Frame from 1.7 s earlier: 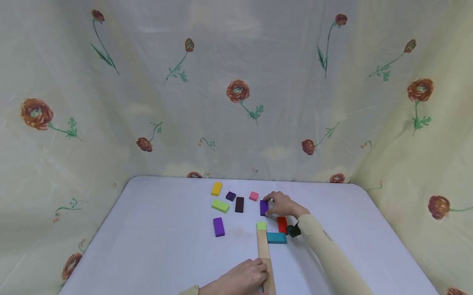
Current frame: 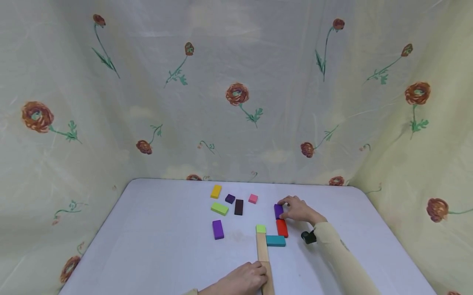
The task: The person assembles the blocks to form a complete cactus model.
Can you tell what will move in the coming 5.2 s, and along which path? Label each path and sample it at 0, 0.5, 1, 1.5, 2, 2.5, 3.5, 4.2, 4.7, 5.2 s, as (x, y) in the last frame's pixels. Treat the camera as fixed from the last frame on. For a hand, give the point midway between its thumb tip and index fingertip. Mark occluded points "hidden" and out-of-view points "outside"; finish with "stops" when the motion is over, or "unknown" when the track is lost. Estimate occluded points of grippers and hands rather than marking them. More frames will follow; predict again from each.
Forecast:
left hand: (271, 284) (272, 284) (273, 284) (272, 283) (272, 284) (272, 283) (273, 270) (250, 199) (245, 201) (244, 201)

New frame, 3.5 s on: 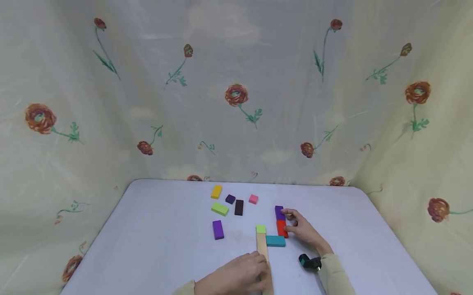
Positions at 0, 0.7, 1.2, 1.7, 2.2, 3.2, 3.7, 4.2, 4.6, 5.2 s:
dark brown rectangular block: (239, 207) (239, 207) (239, 207) (238, 207) (239, 206) (254, 213) (258, 216) stops
left hand: (272, 270) (250, 199) (245, 202) (244, 202) (246, 202) (259, 208) (263, 210) (264, 212) (265, 213) (264, 208)

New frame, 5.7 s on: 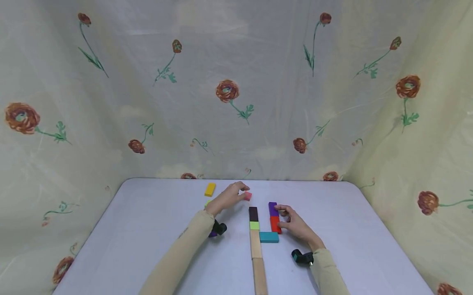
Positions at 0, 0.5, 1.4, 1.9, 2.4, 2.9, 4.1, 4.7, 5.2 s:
left hand: (253, 190) (252, 189) (250, 193) (252, 193) (256, 197) (257, 199) (257, 199) (251, 193) (248, 190)

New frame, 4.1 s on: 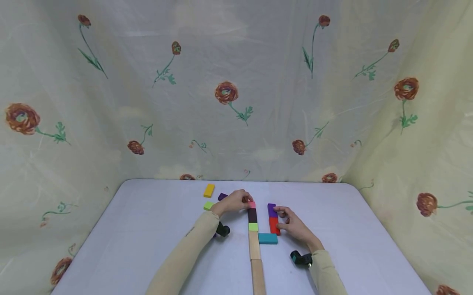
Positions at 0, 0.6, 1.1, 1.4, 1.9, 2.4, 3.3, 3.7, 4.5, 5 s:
small pink square block: (251, 205) (246, 198) (243, 197) (243, 196) (243, 196) (243, 196) (243, 196) (244, 194) (246, 188) (249, 188)
lime green rectangular block: (208, 206) (208, 206) (208, 206) (208, 206) (208, 206) (215, 209) (238, 210) (244, 203) (249, 198) (253, 199)
left hand: (256, 200) (250, 194) (247, 191) (238, 186) (223, 198) (221, 203) (242, 205) (247, 201) (252, 194) (256, 195)

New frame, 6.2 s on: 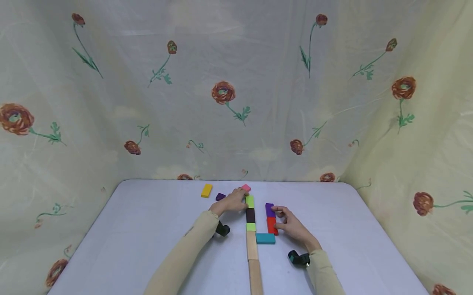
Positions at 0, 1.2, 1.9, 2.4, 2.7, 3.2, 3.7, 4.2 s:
left hand: (252, 197) (250, 183) (250, 185) (250, 186) stops

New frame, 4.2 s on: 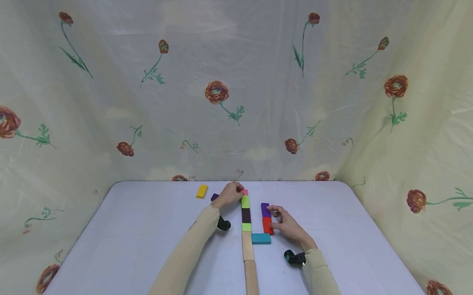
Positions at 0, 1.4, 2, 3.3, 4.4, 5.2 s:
purple rectangular block: hidden (204, 230) (204, 230) (210, 228) (230, 222) (233, 221)
left hand: (248, 188) (233, 190) (213, 214) (213, 222) (233, 217) (236, 216)

